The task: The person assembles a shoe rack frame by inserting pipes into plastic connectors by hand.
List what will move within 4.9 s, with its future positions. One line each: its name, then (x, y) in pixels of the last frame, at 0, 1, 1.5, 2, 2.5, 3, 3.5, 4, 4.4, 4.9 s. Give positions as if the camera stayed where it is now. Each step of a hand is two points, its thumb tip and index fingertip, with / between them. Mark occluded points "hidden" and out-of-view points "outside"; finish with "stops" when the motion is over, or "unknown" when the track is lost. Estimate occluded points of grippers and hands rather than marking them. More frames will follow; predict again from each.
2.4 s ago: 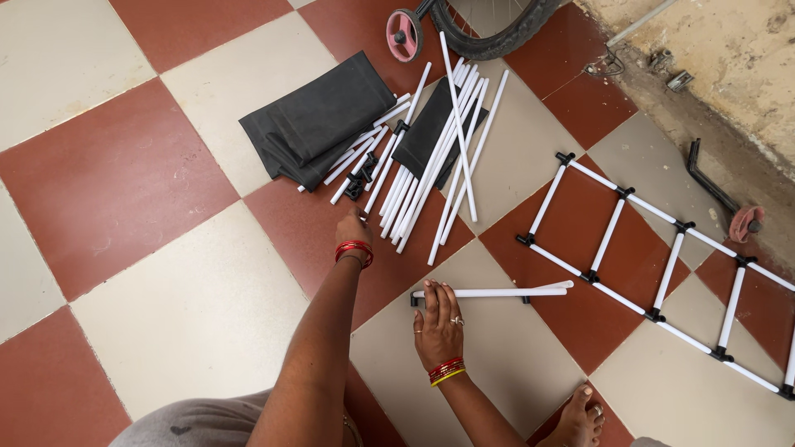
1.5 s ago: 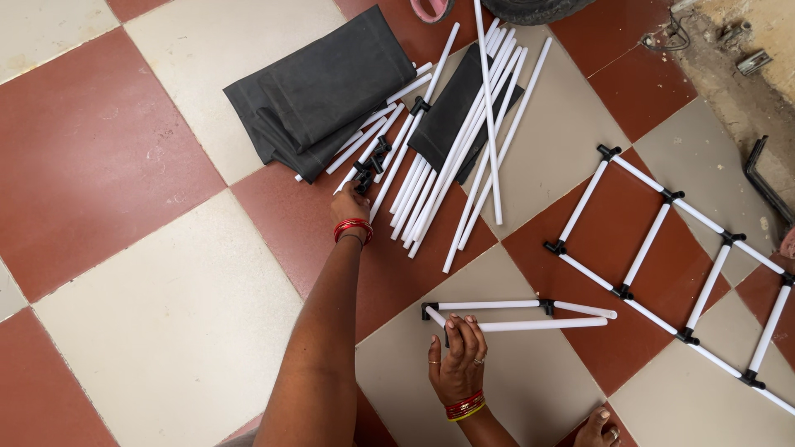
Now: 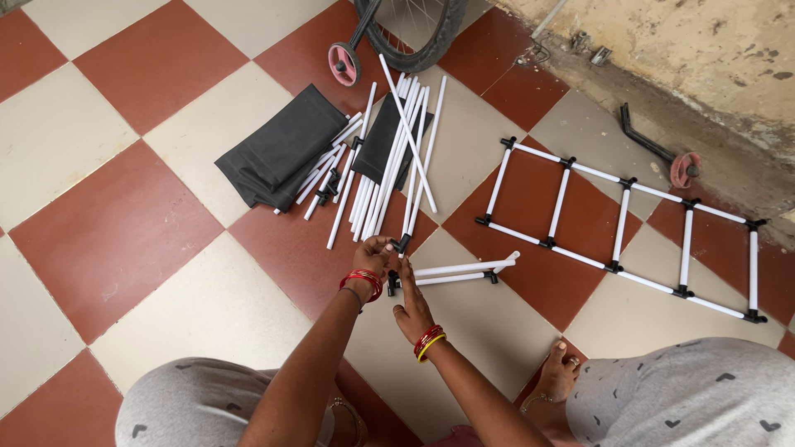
small white pipe frame section: (455, 272) (457, 272) (428, 277) (432, 273) (433, 270) stops
black plastic connector: (400, 245) (407, 264) (437, 249) (502, 239) (503, 241) (503, 236) (500, 237) (499, 238) (500, 238) (500, 245)
left hand: (392, 243)/(393, 241) (395, 281)/(393, 269) (384, 280)/(384, 271) (376, 279)/(378, 269) (374, 278)/(373, 269) (376, 275)/(375, 265) (377, 276)/(377, 265) stops
right hand: (402, 307)/(408, 256) (412, 267)/(411, 261) (441, 251)/(441, 246) (503, 244)/(505, 239) (505, 248)/(506, 238) (510, 244)/(505, 231) (506, 243)/(501, 231) (501, 243)/(500, 235) (501, 246)/(499, 236) (505, 253)/(501, 243)

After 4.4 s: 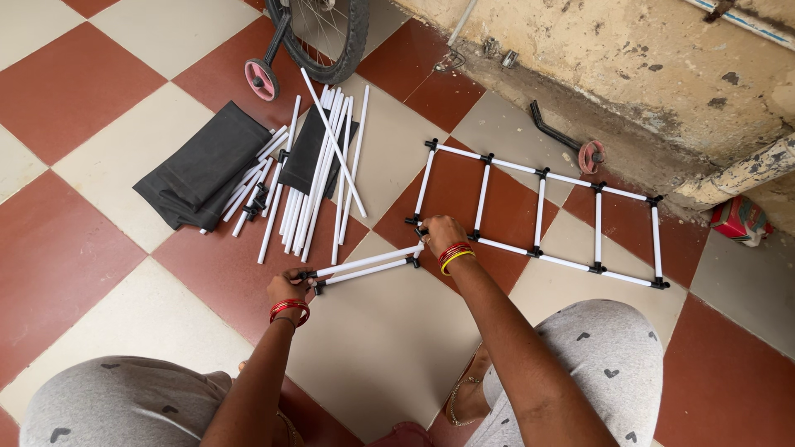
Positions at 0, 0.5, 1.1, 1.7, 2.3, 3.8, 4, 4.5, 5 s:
black plastic connector: (422, 231) (424, 238) (421, 236) (420, 240) (420, 243) (420, 245) (418, 241) (415, 237) (418, 247)
right hand: (423, 238)/(421, 229) (428, 245)/(424, 237) (428, 242)/(428, 236) (421, 238)/(430, 232) (418, 232)/(434, 236) (418, 233)/(434, 245) (419, 228)/(432, 246) (417, 237)/(423, 235) (411, 226)/(427, 246)

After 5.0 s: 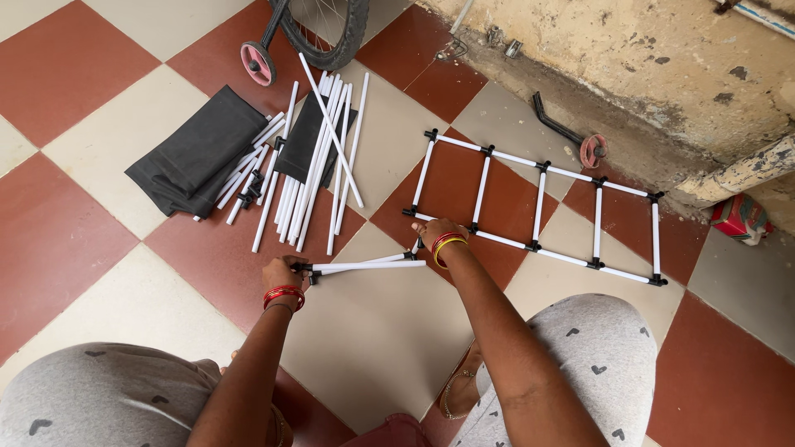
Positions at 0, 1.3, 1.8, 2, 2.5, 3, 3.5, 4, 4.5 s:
small white pipe frame section: (364, 263) (364, 258) (363, 256) (365, 256) (344, 252) (347, 248) (347, 254) stops
left hand: (303, 272)/(304, 260) (303, 267)/(301, 261) (300, 266)/(299, 262) (302, 264)/(301, 260) (399, 243)/(393, 224) (400, 236)/(406, 233) (398, 237)/(404, 235) (402, 239)/(397, 239) (398, 246)/(399, 239)
right hand: (414, 220)/(429, 240) (425, 226)/(424, 230) (422, 227)/(423, 230) (421, 227)/(421, 230) stops

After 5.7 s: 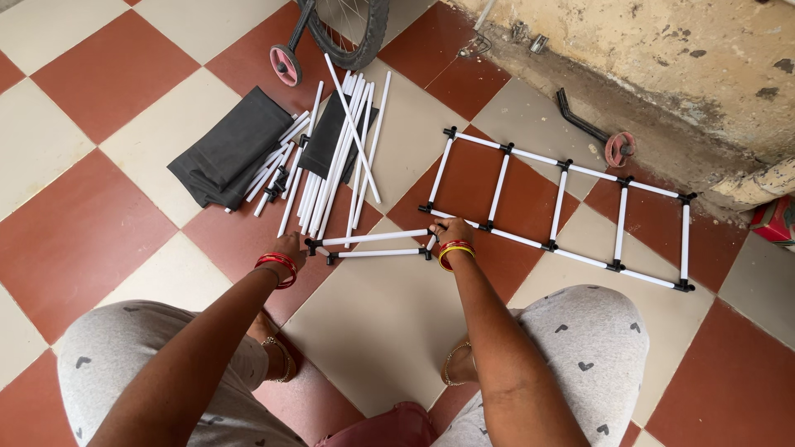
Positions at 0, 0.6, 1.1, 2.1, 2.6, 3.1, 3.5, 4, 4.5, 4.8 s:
small white pipe frame section: (375, 245) (377, 241) (374, 233) (397, 225) (394, 217) (395, 217) (408, 214) (404, 213) (404, 200) (407, 199)
black plastic connector: (432, 231) (434, 228) (433, 219) (452, 213) (451, 209) (455, 212) (457, 208) (455, 205) (454, 190) (454, 188)
left hand: (306, 253)/(298, 240) (317, 243)/(313, 243) (318, 240)/(314, 243) (343, 242)/(341, 243) (348, 232)/(332, 213) (341, 242)/(339, 204) (350, 240)/(348, 203) (352, 226)/(336, 211) (294, 209)/(298, 204) (274, 217)/(276, 212)
right hand: (431, 228)/(435, 225) (436, 216)/(440, 224) (437, 208)/(435, 213) (458, 203)/(454, 203) (451, 206)/(453, 200) (420, 217)/(430, 184) (370, 245)/(366, 209) (368, 250)/(364, 203) (375, 231)/(367, 196) (378, 228)/(370, 197)

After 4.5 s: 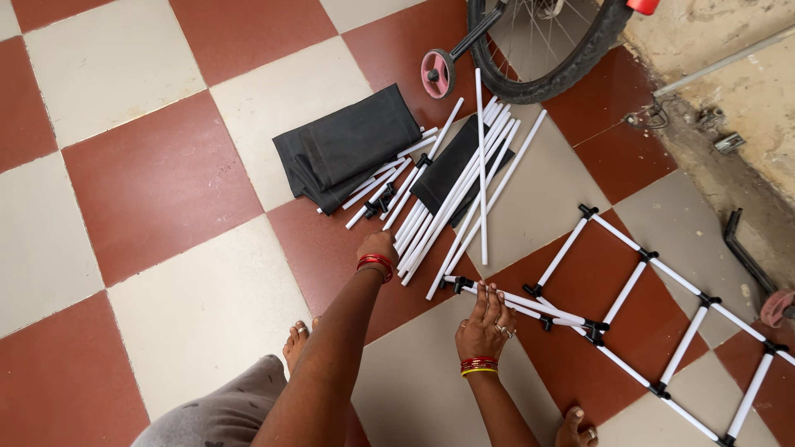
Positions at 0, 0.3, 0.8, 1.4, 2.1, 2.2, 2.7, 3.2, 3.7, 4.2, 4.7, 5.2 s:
black plastic connector: (596, 328) (599, 326) (601, 324) (603, 321) (593, 314) (590, 312) (577, 321) (570, 325) stops
short white pipe: (369, 189) (369, 189) (371, 189) (353, 191) (360, 209) (358, 216) (397, 226) (446, 269) (448, 273) (449, 272) (461, 276) (473, 283)
left hand: (387, 247)/(392, 241) (359, 239)/(361, 232) (350, 234)/(353, 212) (343, 234)/(343, 223) (348, 230)/(338, 226) (347, 225)/(339, 223) (372, 212)/(365, 211) (417, 247)/(411, 241) (420, 251)/(417, 242) (424, 248)/(423, 240) (446, 257)/(443, 248) (465, 269)/(462, 260)
right hand: (473, 319)/(483, 283) (478, 316)/(487, 285) (485, 313)/(491, 287) (485, 312)/(491, 284) (472, 318)/(482, 269) (475, 321)/(479, 268) (469, 336)/(470, 275) (461, 341)/(466, 278) (466, 340)/(465, 279) (469, 338)/(466, 278) (467, 330)/(467, 275) (466, 329)/(465, 275)

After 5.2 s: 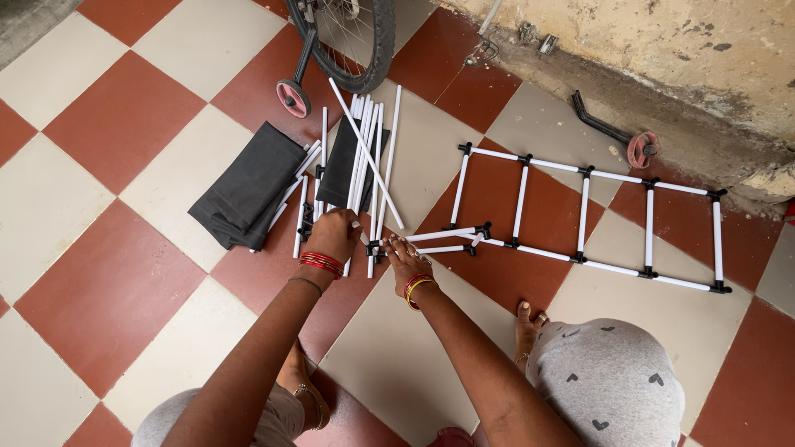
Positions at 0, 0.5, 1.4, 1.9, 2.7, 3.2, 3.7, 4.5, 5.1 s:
left hand: (359, 229)/(354, 223) (365, 224)/(350, 229) (360, 237)/(348, 228) (365, 224)/(348, 227) (363, 229)/(347, 234) (347, 239)/(345, 229) (360, 241)/(356, 235) (370, 235)/(345, 217) (369, 258)/(363, 241)

